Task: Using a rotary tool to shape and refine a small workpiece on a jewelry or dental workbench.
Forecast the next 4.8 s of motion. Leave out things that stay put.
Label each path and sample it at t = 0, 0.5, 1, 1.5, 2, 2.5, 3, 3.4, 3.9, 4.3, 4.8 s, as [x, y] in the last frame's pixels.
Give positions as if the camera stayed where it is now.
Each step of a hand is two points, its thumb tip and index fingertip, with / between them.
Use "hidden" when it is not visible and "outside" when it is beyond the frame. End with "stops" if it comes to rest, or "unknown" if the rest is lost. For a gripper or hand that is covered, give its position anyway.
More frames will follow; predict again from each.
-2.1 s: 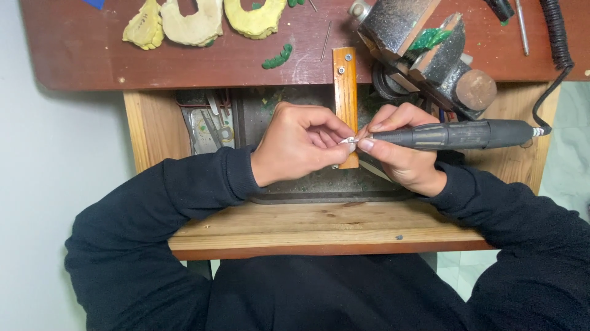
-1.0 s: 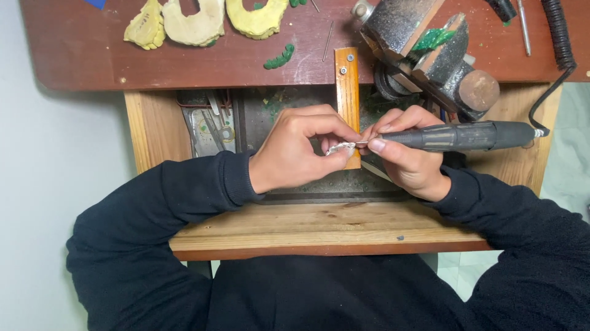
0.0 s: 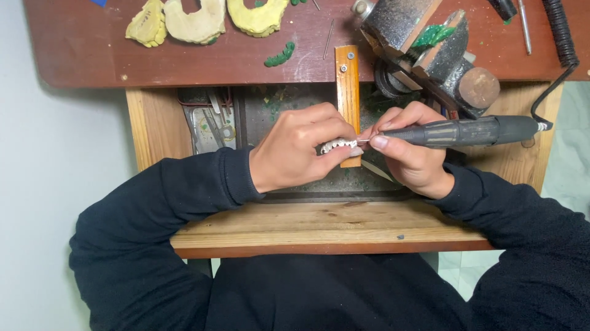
right hand: [373, 139]/[385, 131] [369, 142]/[381, 133] [364, 145]/[379, 136] [364, 144]/[379, 136] [362, 145]/[379, 137] [363, 145]/[379, 137] [364, 145]/[380, 137] [364, 145]/[381, 136] [363, 146]/[380, 138] [371, 141]/[385, 135] [368, 142]/[381, 135]

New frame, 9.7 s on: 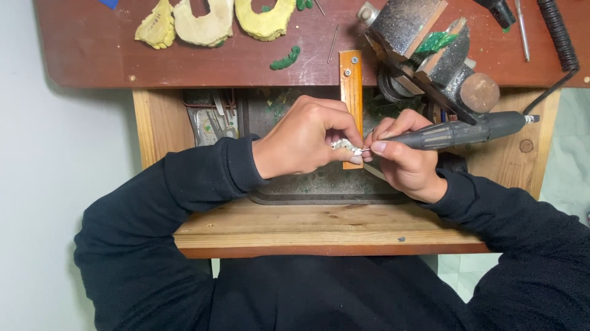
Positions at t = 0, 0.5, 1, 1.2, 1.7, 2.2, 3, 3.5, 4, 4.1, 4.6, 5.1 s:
silver dental grill: [346, 144] [347, 145] [348, 145] [348, 145] [348, 146] [348, 146] [347, 146] [347, 146] [351, 147] [352, 147] [356, 145] [358, 144]

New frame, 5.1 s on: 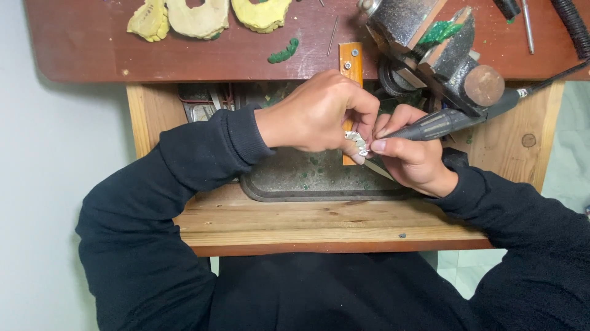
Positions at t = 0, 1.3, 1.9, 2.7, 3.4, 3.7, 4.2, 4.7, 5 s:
dark gray rotary tool handpiece: [448, 121] [449, 120] [450, 120] [452, 120] [463, 126] [461, 128] [459, 125] [458, 124] [454, 124]
silver dental grill: [358, 140] [357, 140] [358, 141] [357, 140] [348, 127] [342, 130] [344, 132] [357, 132] [354, 128]
left hand: [365, 161]/[360, 140] [364, 160]/[359, 141] [365, 161]/[358, 142] [366, 162]/[359, 141] [364, 135]/[367, 128] [358, 132]/[353, 130] [354, 130]/[355, 130] [363, 136]/[372, 130] [361, 131]/[374, 127]
right hand: [373, 145]/[384, 136] [373, 145]/[385, 136] [374, 142]/[386, 135] [376, 147]/[388, 138] [402, 138]/[403, 127] [399, 141]/[403, 129] [397, 139]/[403, 126] [394, 137]/[399, 125] [390, 139]/[398, 125]

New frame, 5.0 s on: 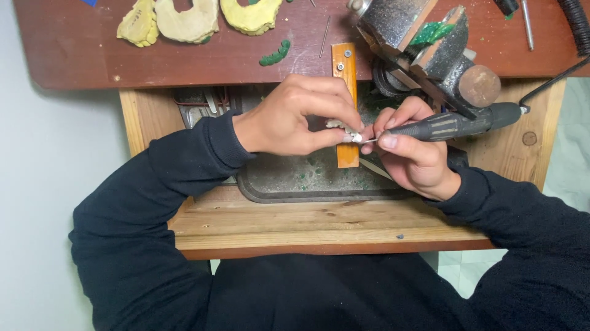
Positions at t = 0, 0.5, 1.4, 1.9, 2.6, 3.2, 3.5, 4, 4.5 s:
silver dental grill: [347, 131] [338, 135] [342, 146] [344, 141] [345, 146] stops
left hand: [354, 133]/[367, 130] [354, 145]/[353, 133] [356, 140]/[340, 147] [359, 136]/[336, 147] stops
right hand: [385, 141]/[393, 126] [385, 143]/[392, 124] [378, 137]/[386, 126] stops

